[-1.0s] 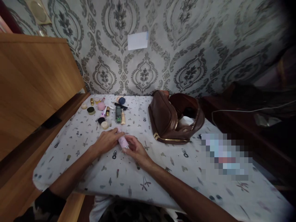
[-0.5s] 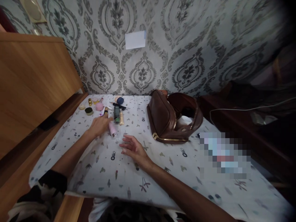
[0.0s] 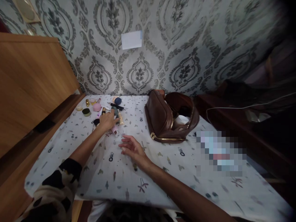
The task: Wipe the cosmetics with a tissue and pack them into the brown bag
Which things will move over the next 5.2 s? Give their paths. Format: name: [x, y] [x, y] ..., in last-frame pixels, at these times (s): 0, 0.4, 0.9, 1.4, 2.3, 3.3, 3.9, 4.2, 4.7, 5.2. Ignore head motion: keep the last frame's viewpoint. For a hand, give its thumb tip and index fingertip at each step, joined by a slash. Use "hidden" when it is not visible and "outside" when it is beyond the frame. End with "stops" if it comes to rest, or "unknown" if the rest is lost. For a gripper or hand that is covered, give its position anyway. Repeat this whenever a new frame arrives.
green bottle: [116, 113] [117, 113] [112, 114] [110, 123] [119, 147] [123, 135] [121, 137] [122, 139] [121, 141] [120, 143]
white tissue: hidden hidden hidden hidden hidden [112, 123] [112, 125] [118, 122] [141, 143] [118, 126]
left hand: [119, 117]/[114, 114] [121, 117]/[115, 112] [114, 113]/[111, 111] [114, 129]/[110, 117] [118, 122]/[121, 124] [117, 123]/[116, 119] [116, 123]/[115, 121] [119, 127]/[117, 118] [136, 146]/[143, 137] [117, 123]/[118, 120]
right hand: [122, 148]/[123, 137] [121, 148]/[122, 139] [121, 142]/[122, 136] [117, 128]/[115, 127] [121, 140]/[119, 144] [128, 133]/[123, 136] [127, 134]/[123, 137] [126, 136]/[124, 136] unknown

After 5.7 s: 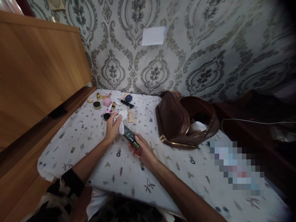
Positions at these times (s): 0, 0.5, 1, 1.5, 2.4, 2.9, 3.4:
green bottle: [130, 136] [134, 138] [134, 137] [130, 133] [135, 131] [134, 131] [148, 133]
white tissue: [122, 120] [134, 127] [129, 122] [122, 116] [126, 117] [134, 122] [144, 127]
left hand: [121, 115]/[121, 116] [133, 127]/[135, 125] [127, 120]/[129, 120] [120, 115]/[121, 118] [126, 119]/[124, 114] unknown
right hand: [134, 135]/[130, 134] [136, 135]/[134, 139] [138, 133]/[136, 140] [131, 140]/[131, 134] [141, 132]/[141, 138] [136, 135]/[137, 127] [144, 130]/[144, 137]

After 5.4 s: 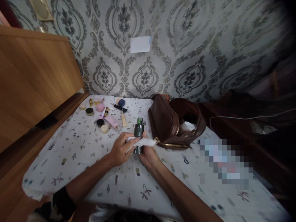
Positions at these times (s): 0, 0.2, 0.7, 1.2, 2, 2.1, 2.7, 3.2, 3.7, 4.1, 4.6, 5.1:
green bottle: hidden [138, 138] [133, 143] [134, 140] [131, 141] [130, 141] [134, 132] [135, 128] [149, 135] [202, 126] [217, 104] [179, 106]
white tissue: [142, 142] [131, 133] [128, 129] [136, 143] [122, 130] [121, 129] [128, 134] [128, 138] [131, 141] [142, 129] [179, 133] [178, 135]
left hand: [134, 145]/[140, 138] [127, 135]/[131, 132] [124, 130]/[125, 130] [133, 142]/[136, 140] [134, 135]/[129, 132] [132, 133]/[126, 132] [133, 135]/[135, 135] [137, 142]/[135, 133] [138, 148]/[136, 138] [151, 131]/[151, 131] [161, 127]/[181, 122] [157, 129]/[184, 121]

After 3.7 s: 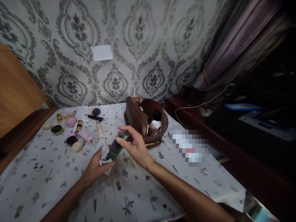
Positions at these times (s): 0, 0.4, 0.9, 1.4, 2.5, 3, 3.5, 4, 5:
green bottle: [117, 146] [158, 127] [173, 102] [146, 108] [143, 114] [145, 111] [144, 110] [144, 111] hidden
white tissue: [105, 154] [112, 140] [147, 134] [147, 136] [148, 137] [148, 136] [145, 138] [105, 137] [60, 131]
left hand: [113, 160]/[111, 149] [120, 140]/[123, 139] [131, 132]/[147, 124] [129, 134]/[149, 122] [129, 136]/[148, 123] [129, 136]/[148, 123] [126, 141]/[145, 125] [102, 141]/[108, 135] [62, 128]/[64, 130]
right hand: [117, 138]/[117, 131] [171, 120]/[167, 118] [172, 99]/[172, 98] [142, 108]/[143, 107] [141, 112]/[141, 111] [142, 113]/[141, 113] [144, 114]/[141, 111] [145, 113]/[140, 109] [142, 112]/[139, 110]

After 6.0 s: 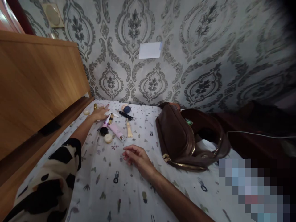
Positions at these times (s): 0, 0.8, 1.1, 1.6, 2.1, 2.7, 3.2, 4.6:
white tissue: [107, 113] [127, 142] [121, 137] [128, 152] [127, 159] [125, 151] [129, 145] [122, 153]
round pink jar: [115, 122] [135, 141] [127, 149] [134, 144] [137, 148] [133, 149] [129, 156] [131, 155]
left hand: [108, 117]/[109, 111] [132, 142]/[129, 135] [124, 136]/[126, 138] [132, 147]/[136, 139] [129, 143]/[135, 147] [128, 143]/[131, 143] [128, 144]/[126, 153] [127, 145]/[128, 143]
right hand: [125, 150]/[124, 150] [135, 146]/[133, 136] [132, 157]/[131, 144] [135, 151]/[138, 140] [132, 156]/[140, 146] [128, 159]/[135, 147] [126, 166]/[130, 151] [124, 166]/[129, 151]

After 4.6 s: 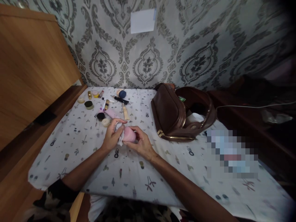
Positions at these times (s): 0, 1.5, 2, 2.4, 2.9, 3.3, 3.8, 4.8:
white tissue: [120, 132] [121, 135] [130, 128] [127, 134] [121, 128] [122, 131] [130, 127] [128, 115]
round pink jar: [129, 134] [129, 136] [135, 132] [134, 135] [130, 130] [131, 127] [132, 133] [133, 127]
left hand: [124, 125]/[125, 122] [118, 121]/[124, 119] [130, 135]/[136, 128] [131, 133]/[135, 126] [132, 134]/[128, 126] [131, 130]/[129, 128] [129, 131]/[128, 123] [130, 134]/[130, 118]
right hand: [123, 142]/[127, 130] [124, 141]/[125, 127] [130, 136]/[134, 128] [129, 138]/[131, 130] [130, 137]/[131, 126] [131, 135]/[133, 124] [131, 135]/[132, 123] [134, 130]/[134, 123]

